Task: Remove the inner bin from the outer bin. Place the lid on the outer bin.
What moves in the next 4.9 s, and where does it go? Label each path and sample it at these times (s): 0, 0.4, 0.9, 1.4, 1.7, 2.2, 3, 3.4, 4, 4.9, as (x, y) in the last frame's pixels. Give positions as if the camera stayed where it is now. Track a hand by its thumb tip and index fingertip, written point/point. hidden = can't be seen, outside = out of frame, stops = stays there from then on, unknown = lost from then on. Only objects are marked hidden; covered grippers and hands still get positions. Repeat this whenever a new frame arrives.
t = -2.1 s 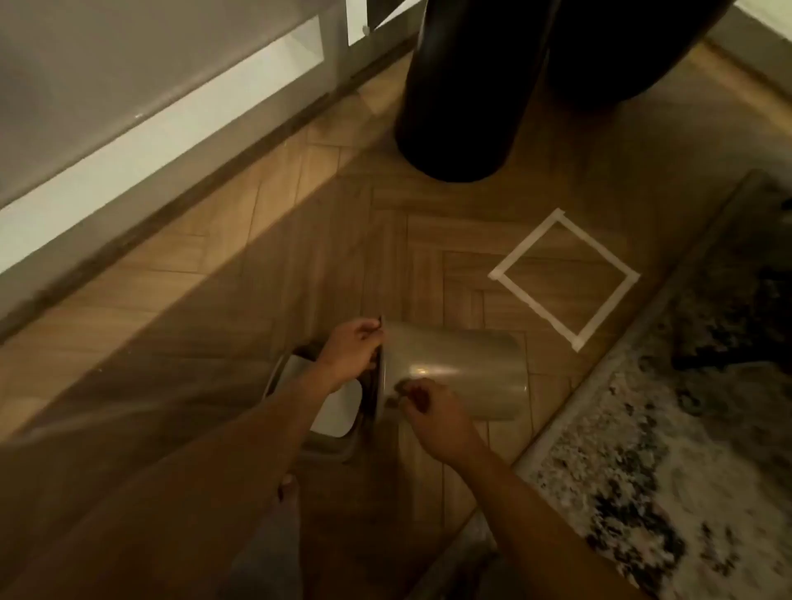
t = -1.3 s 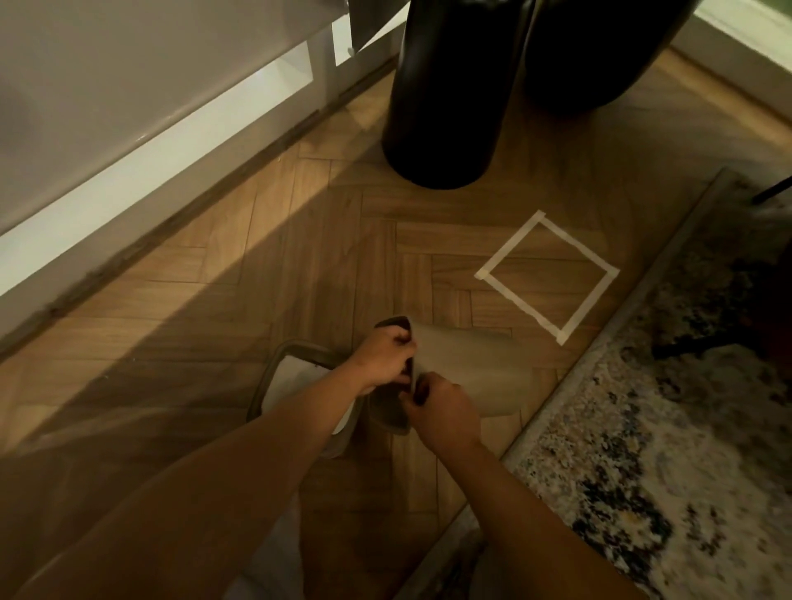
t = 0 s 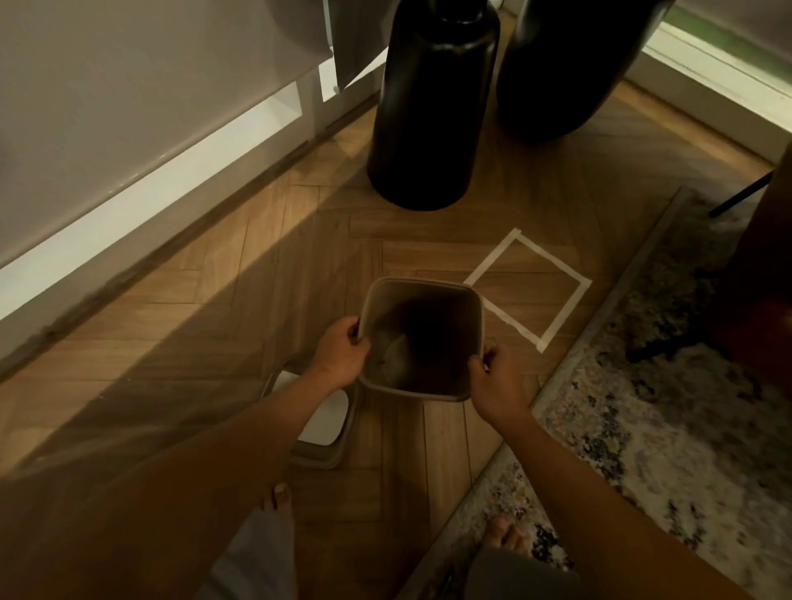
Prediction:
beige plastic trash bin: (421, 339) (424, 334) (426, 356) (434, 355) stops
beige lid with white swing flap: (309, 413) (309, 413) (309, 413) (309, 413) (309, 413) (299, 410) (287, 404) (295, 378) (273, 385) (426, 339)
left hand: (369, 338)/(370, 330) (373, 316)/(378, 305) (372, 339)/(372, 323) (274, 336)/(276, 326) (255, 357)/(257, 346) (269, 382)/(270, 373) (262, 377)/(265, 371) (262, 351)/(261, 348) (255, 335)/(241, 329) (403, 312)/(384, 296)
right hand: (475, 355)/(475, 354) (471, 360)/(472, 360) (469, 376)/(494, 363) (376, 341)/(378, 318) (306, 371)/(314, 347) (319, 406)/(336, 385) (302, 405)/(312, 376) (263, 420)/(275, 397) (300, 390)/(287, 386) (493, 309)/(486, 315)

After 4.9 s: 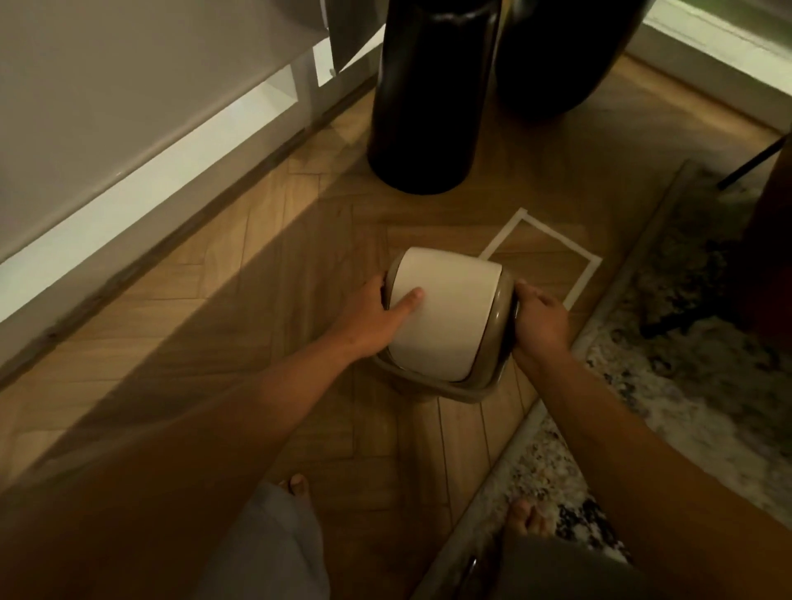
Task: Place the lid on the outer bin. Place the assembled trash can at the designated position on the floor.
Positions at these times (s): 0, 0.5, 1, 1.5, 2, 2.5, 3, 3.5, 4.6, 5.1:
beige plastic trash bin: (433, 388) (433, 388) (433, 388) (433, 388) (442, 394) (458, 389) (477, 394) (466, 392) hidden hidden
beige lid with white swing flap: (445, 317) (450, 317) (447, 326) (449, 325) (462, 325) (482, 328) (491, 332) (491, 336) (493, 330) (493, 329)
left hand: (422, 287)/(399, 275) (422, 309)/(404, 287) (418, 314)/(402, 287) (413, 312)/(402, 281) (421, 315)/(413, 289) (443, 306)/(438, 284) (451, 302)/(454, 292) (431, 308)/(445, 298) (452, 377)/(447, 289) (453, 371)/(449, 289)
right hand: (513, 283)/(506, 289) (506, 295)/(491, 287) (513, 303)/(492, 298) (510, 305)/(492, 301) (465, 372)/(522, 338) (489, 370)/(545, 348) (522, 345)/(570, 313) (529, 328)/(553, 303) (477, 397)/(551, 344) (477, 392)/(537, 345)

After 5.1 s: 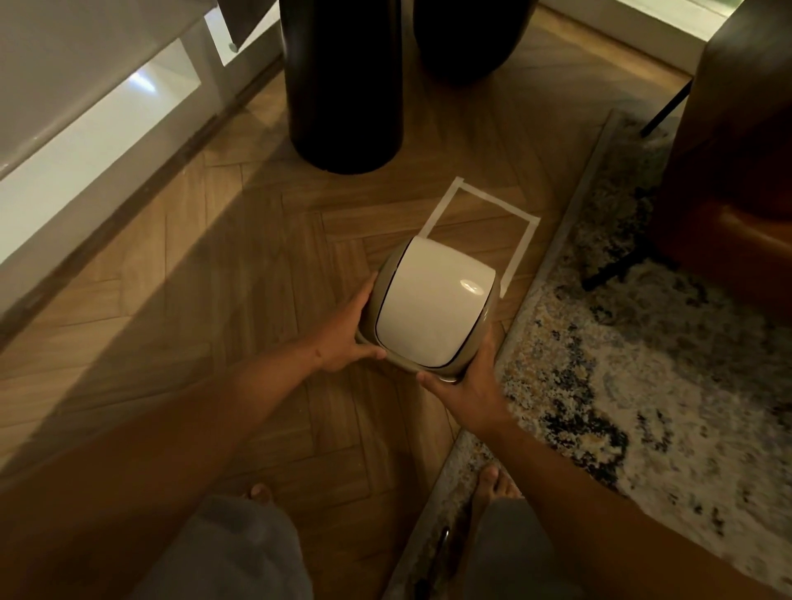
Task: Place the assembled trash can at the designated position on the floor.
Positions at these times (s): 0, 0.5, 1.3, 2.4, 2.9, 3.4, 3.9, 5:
beige plastic trash bin: hidden (410, 378) hidden (476, 271) (491, 234) (508, 205) (517, 184) (517, 182)
beige lid with white swing flap: (432, 304) (430, 306) (439, 296) (504, 204) (522, 167) (539, 137) (550, 120) (548, 119)
left hand: (391, 354)/(377, 271) (389, 363)/(377, 282) (406, 344)/(386, 273) (471, 248)/(449, 195) (492, 208)/(468, 157) (508, 176)/(491, 129) (519, 157)/(503, 111) (500, 144)/(487, 120)
right hand: (416, 372)/(472, 315) (409, 380)/(483, 326) (423, 359)/(490, 319) (494, 259)/(549, 225) (512, 219)/(565, 189) (527, 184)/(578, 156) (537, 167)/(588, 143) (558, 167)/(588, 156)

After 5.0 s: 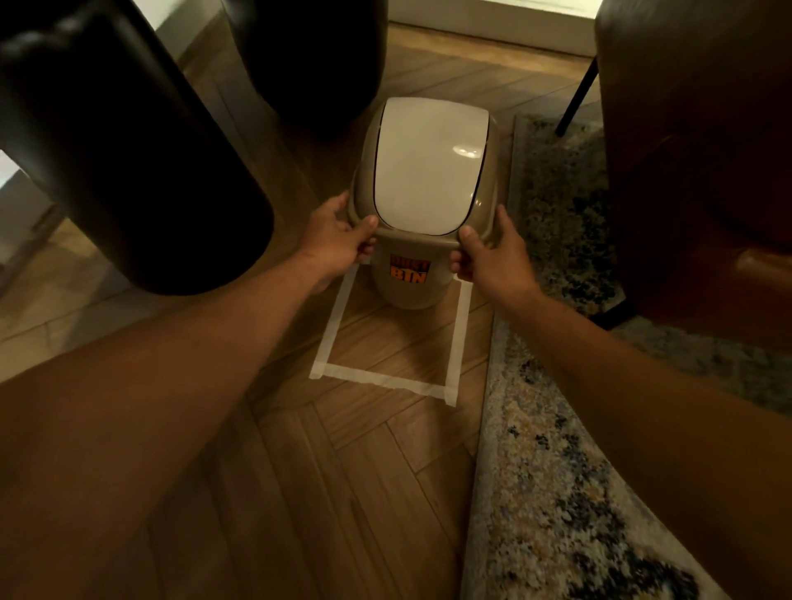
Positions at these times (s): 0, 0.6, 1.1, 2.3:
beige plastic trash bin: (412, 270) (409, 280) (404, 298) (397, 341)
beige lid with white swing flap: (427, 169) (424, 179) (420, 198) (413, 234)
left hand: (371, 222)/(345, 190) (366, 233)/(344, 201) (359, 255)/(337, 220) (371, 304)/(346, 236)
right hand: (464, 232)/(501, 202) (461, 243)/(475, 219) (456, 265)/(473, 237) (424, 320)/(482, 234)

